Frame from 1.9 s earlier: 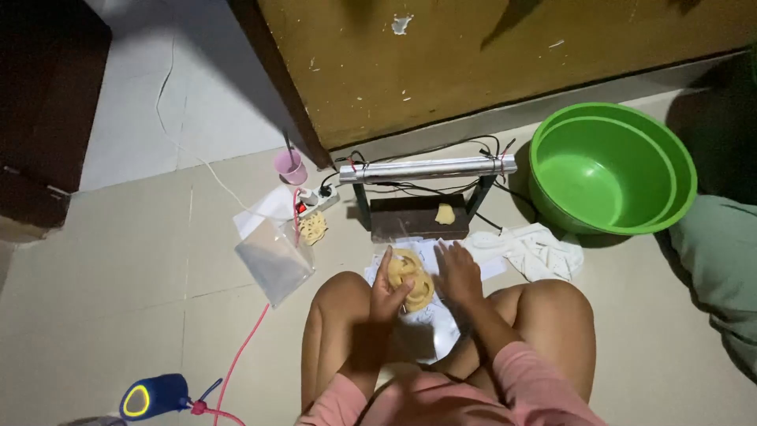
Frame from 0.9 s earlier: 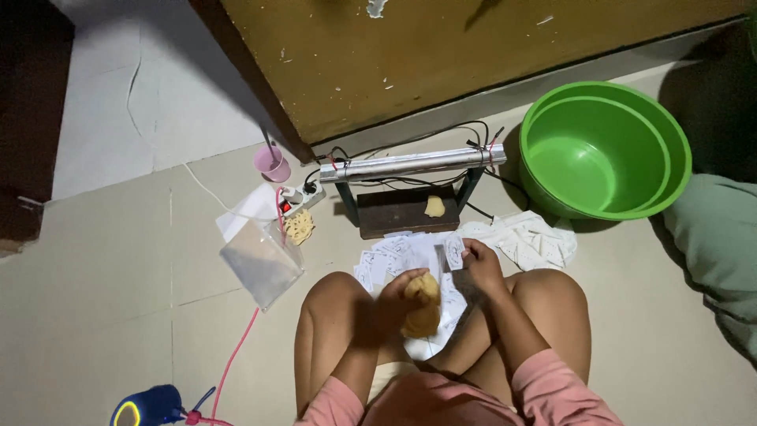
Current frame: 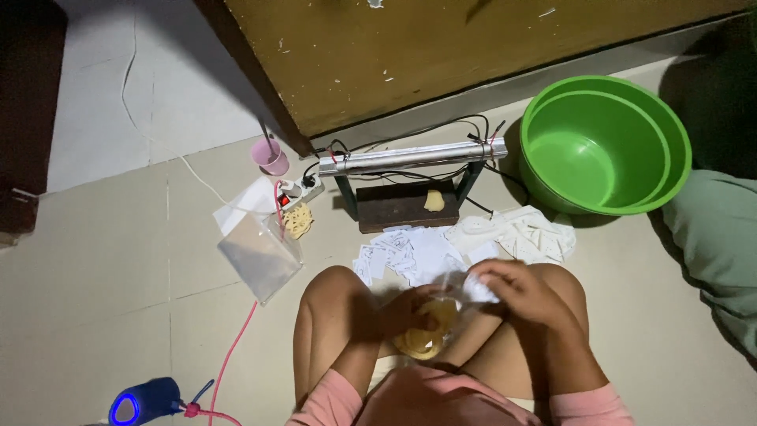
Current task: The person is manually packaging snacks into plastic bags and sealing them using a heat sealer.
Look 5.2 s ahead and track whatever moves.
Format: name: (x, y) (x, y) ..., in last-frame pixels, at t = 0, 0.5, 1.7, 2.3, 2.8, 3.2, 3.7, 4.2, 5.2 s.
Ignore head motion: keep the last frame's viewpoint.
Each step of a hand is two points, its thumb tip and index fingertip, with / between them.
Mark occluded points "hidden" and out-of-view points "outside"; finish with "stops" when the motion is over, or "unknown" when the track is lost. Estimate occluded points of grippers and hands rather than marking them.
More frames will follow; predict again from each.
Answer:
clear bag of yellow crackers: (431, 322) (434, 295) (447, 297) stops
small white printed paper label: (478, 289) (457, 277) (470, 288) (460, 286) (458, 286) (460, 286) (461, 285) (458, 287) hidden
left hand: (440, 329)/(446, 284) (445, 311)/(441, 267) (448, 317)/(446, 277) (449, 318)/(450, 290) (442, 321)/(443, 282) (446, 318)/(447, 280) (449, 325)/(447, 285) (449, 321)/(449, 283) (453, 327)/(446, 266)
right hand: (482, 278)/(468, 274) (457, 275)/(453, 269) (481, 289)/(471, 282) (466, 312)/(465, 321) (455, 314)/(455, 315) (451, 316)/(454, 322) (453, 313)/(451, 308) (454, 319)/(452, 312) (463, 298)/(459, 295)

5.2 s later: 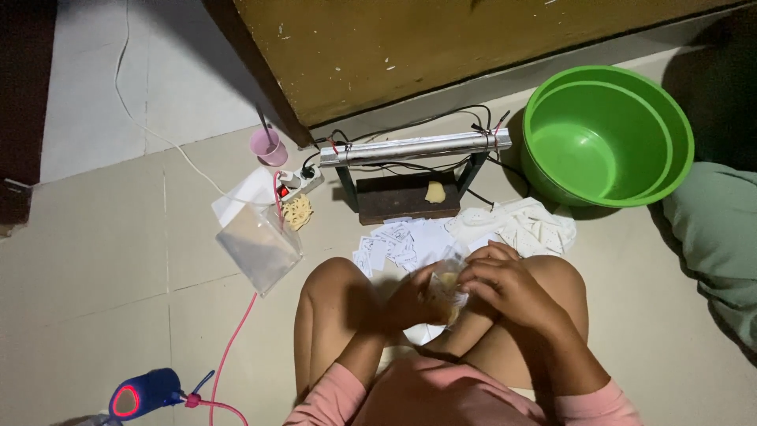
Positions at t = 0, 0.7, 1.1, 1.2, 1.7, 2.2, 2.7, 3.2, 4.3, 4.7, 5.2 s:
clear bag of yellow crackers: (445, 291) (440, 283) (442, 275) (442, 269) (434, 230) (432, 225) (435, 224) (427, 213) (409, 225) (398, 216) (396, 212)
small white printed paper label: hidden hidden hidden hidden hidden hidden hidden hidden (411, 222) (399, 204) (396, 201)
left hand: (453, 318)/(447, 257) (429, 272)/(427, 252) (415, 266)/(425, 242) (428, 260)/(429, 248) (418, 237)/(418, 229) (399, 231)/(401, 236) (396, 212)/(409, 209) (404, 211)/(403, 199) (374, 192)/(375, 191) (364, 175)/(360, 178) (361, 174)/(357, 177)
right hand: (465, 289)/(460, 286) (456, 272)/(450, 258) (465, 256)/(456, 252) (464, 255)/(456, 252) (461, 223)/(463, 219) (494, 211)/(491, 218) (477, 193)/(467, 207) (455, 204)/(462, 184) (437, 188)/(438, 188) (421, 170)/(424, 173) (419, 165)/(423, 168)

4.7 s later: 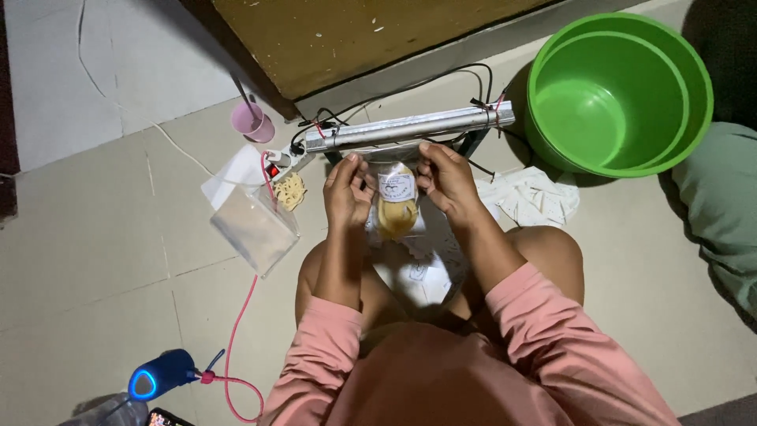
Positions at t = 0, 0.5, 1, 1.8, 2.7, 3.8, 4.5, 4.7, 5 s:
clear bag of yellow crackers: (396, 199) (393, 194) (393, 193) (390, 196) (346, 254) (459, 289) (421, 288) (426, 273) (435, 263)
left hand: (357, 156)/(353, 159) (354, 154)/(351, 157) (353, 153)/(350, 157) (351, 169)/(350, 169) (290, 253)/(289, 256) (461, 313)/(450, 259) (442, 319)/(401, 256) (431, 319)/(365, 245) (465, 306)/(440, 250)
right hand: (420, 147)/(423, 150) (416, 141)/(421, 145) (415, 142)/(420, 145) (415, 162)/(420, 155) (505, 219)/(499, 229) (444, 293)/(451, 259) (442, 302)/(428, 254) (458, 279)/(440, 248) (434, 267)/(442, 234)

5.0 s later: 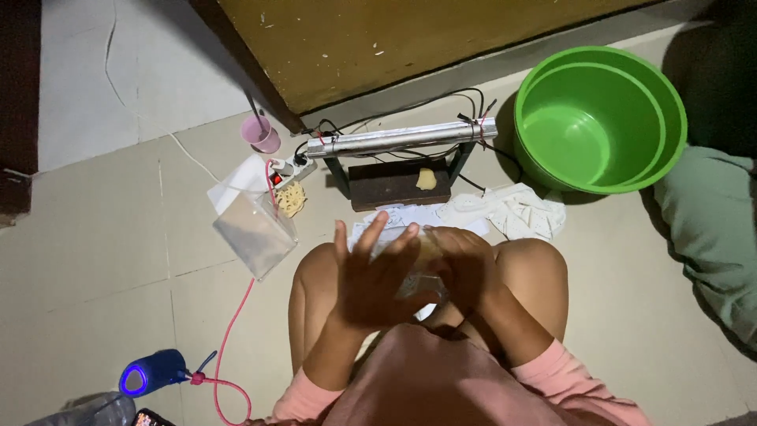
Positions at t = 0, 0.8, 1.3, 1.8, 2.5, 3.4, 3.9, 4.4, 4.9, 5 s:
clear bag of yellow crackers: (420, 258) (405, 274) (410, 249) (434, 257) (432, 263) (459, 247) (420, 237) (377, 224) (424, 186) (423, 185)
small white printed paper label: hidden hidden hidden hidden hidden hidden hidden (406, 241) (445, 187) (443, 191)
left hand: (445, 295)/(422, 239) (423, 301)/(397, 214) (384, 280)/(380, 233) (415, 316)/(375, 201) (427, 290)/(403, 243) (392, 240)/(370, 203) (440, 259)/(407, 215) (343, 252)/(338, 205) (392, 221)/(351, 140) (402, 214)/(370, 145)
right hand: (421, 265)/(430, 235) (413, 283)/(412, 253) (486, 268)/(477, 196) (458, 269)/(477, 224) (466, 289)/(480, 245) (435, 286)/(462, 209) (430, 242)/(430, 206) (470, 254)/(424, 195) (460, 188)/(452, 156) (453, 189)/(451, 149)

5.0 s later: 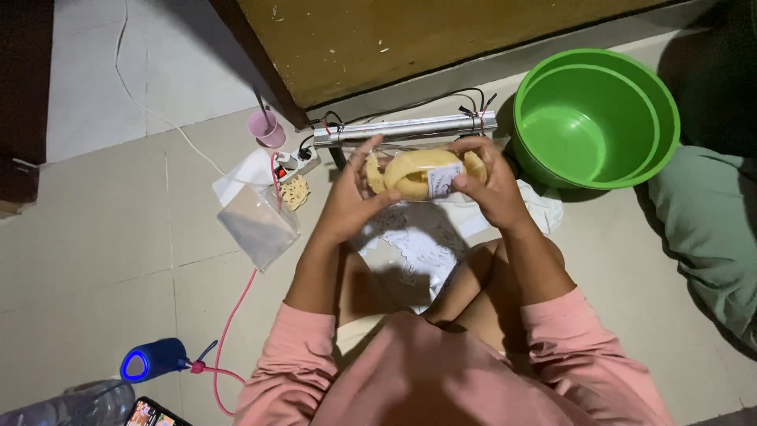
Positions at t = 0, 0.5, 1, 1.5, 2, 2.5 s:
left hand: (404, 201)/(374, 136) (396, 187)/(388, 153) (395, 183)/(386, 153) (400, 180)/(391, 154) (406, 181)/(397, 160) (402, 180)/(396, 159)
right hand: (453, 178)/(452, 140) (453, 181)/(461, 144) (455, 179)/(464, 148) (461, 176)/(466, 150) (490, 170)/(468, 143) (467, 149)/(454, 143)

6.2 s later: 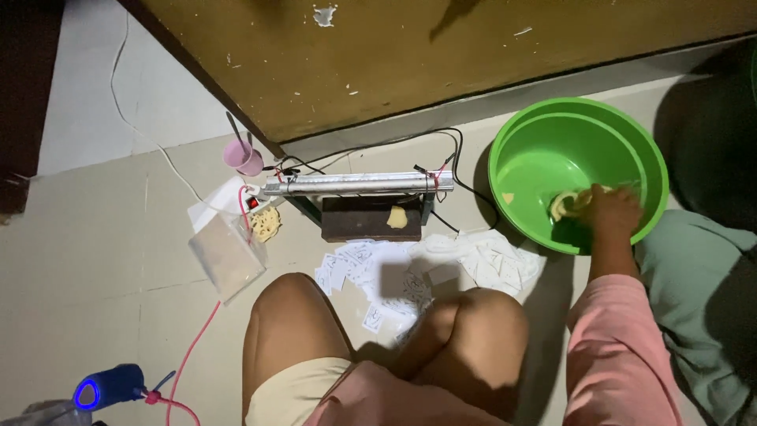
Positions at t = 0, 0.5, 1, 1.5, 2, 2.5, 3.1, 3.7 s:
clear bag of yellow crackers: (578, 205) (580, 201) (418, 311) (354, 318) (365, 311) (365, 309) (373, 320) (381, 324)
small white printed paper label: hidden hidden hidden hidden hidden (400, 272) (426, 280) (441, 272)
right hand: (585, 210)/(596, 193) (610, 198)/(607, 189) (430, 310)/(425, 288) (388, 283)/(385, 250) (397, 277)/(390, 273) (406, 273)/(403, 272) (435, 277)/(426, 268) (453, 269)/(452, 257)

